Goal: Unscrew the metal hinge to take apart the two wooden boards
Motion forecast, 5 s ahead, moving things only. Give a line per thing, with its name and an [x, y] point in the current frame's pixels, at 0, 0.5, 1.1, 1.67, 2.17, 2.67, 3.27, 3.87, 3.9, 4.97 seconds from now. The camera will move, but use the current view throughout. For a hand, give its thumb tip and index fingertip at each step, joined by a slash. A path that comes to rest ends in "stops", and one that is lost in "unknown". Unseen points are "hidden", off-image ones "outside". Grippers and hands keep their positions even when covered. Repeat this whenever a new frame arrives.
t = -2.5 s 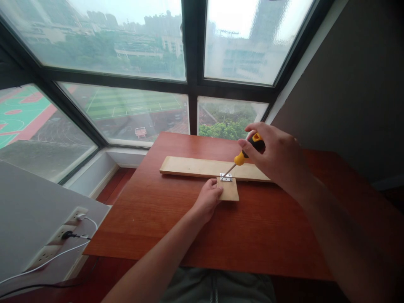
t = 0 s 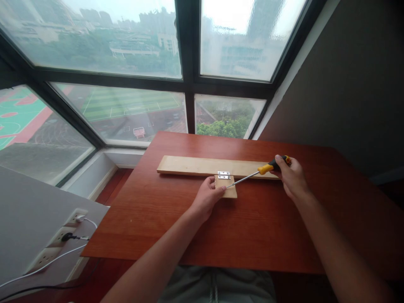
yellow and black screwdriver: [263, 170] [263, 170] [275, 175] [239, 184] [249, 187] [268, 155] [251, 157] [248, 157] [248, 157] [243, 158]
metal screw: [228, 188] [228, 188] [228, 188] [236, 192] [244, 195] stops
right hand: [275, 155]/[281, 159] [275, 155]/[280, 159] [261, 164]/[263, 162] [241, 189]/[243, 193] [251, 193]/[254, 195] [264, 141]/[269, 144] [251, 144]/[255, 145] [244, 149]/[252, 141] [245, 150]/[251, 139] [251, 150]/[244, 136]

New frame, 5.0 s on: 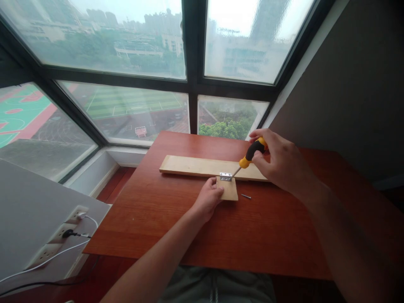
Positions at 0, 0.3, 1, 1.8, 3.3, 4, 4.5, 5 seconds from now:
yellow and black screwdriver: [247, 159] [247, 159] [247, 159] [249, 160] [258, 163] [259, 163] [257, 162] [254, 162]
right hand: [255, 151]/[248, 137] [252, 148]/[247, 141] [248, 147]/[247, 140] [251, 148]/[251, 139] [266, 151]/[264, 147] [266, 150]/[266, 149] [265, 152]/[264, 145] [259, 150]/[259, 141]

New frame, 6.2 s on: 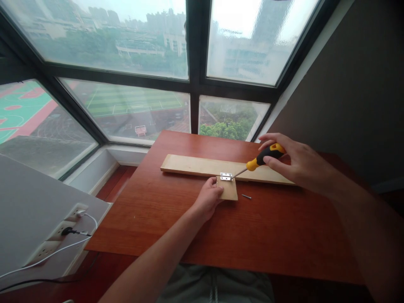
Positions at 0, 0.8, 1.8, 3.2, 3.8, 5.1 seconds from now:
right hand: [264, 158]/[259, 141] [256, 150]/[250, 134] [265, 146]/[264, 149] [264, 150]/[262, 148] [264, 147]/[263, 148] [266, 143]/[265, 137]

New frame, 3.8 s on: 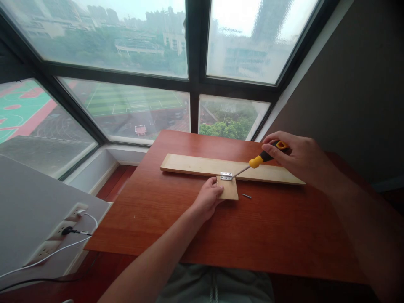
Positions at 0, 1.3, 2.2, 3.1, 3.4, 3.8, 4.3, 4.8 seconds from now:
yellow and black screwdriver: [259, 161] [256, 157] [257, 157] [258, 158] [258, 157] [256, 157] [251, 156] [250, 156]
right hand: [264, 146]/[264, 147] [266, 142]/[265, 137] [267, 145]/[266, 137] [267, 147]/[266, 131] [264, 145]/[267, 132] [262, 149]/[261, 133] [256, 146]/[254, 129] [253, 144]/[251, 131]

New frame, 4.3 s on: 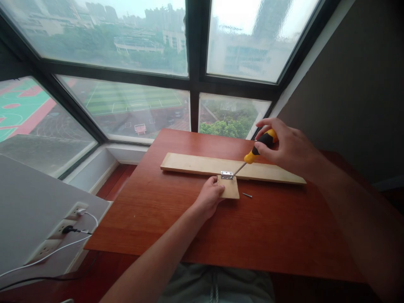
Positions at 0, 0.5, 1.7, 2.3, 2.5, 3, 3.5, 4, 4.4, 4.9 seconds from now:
right hand: [257, 145]/[255, 128] [255, 143]/[253, 129] [254, 142]/[253, 133] [254, 140]/[255, 132] [258, 142]/[254, 130] [256, 137]/[254, 132] [256, 140]/[255, 132] stops

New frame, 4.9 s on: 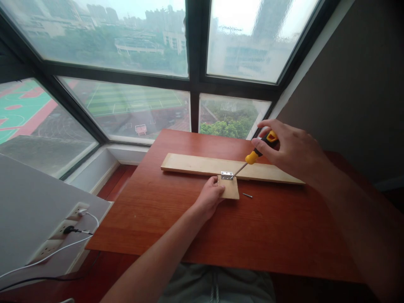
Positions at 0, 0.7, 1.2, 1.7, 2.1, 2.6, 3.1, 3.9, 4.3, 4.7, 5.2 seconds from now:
right hand: [257, 141]/[258, 129] [257, 140]/[260, 130] [254, 142]/[255, 134] [253, 144]/[255, 135] [256, 145]/[257, 133] [258, 146]/[258, 134] [262, 155]/[254, 137] [259, 144]/[259, 136] [257, 146]/[258, 133] [264, 146]/[258, 130] [257, 144]/[259, 141]

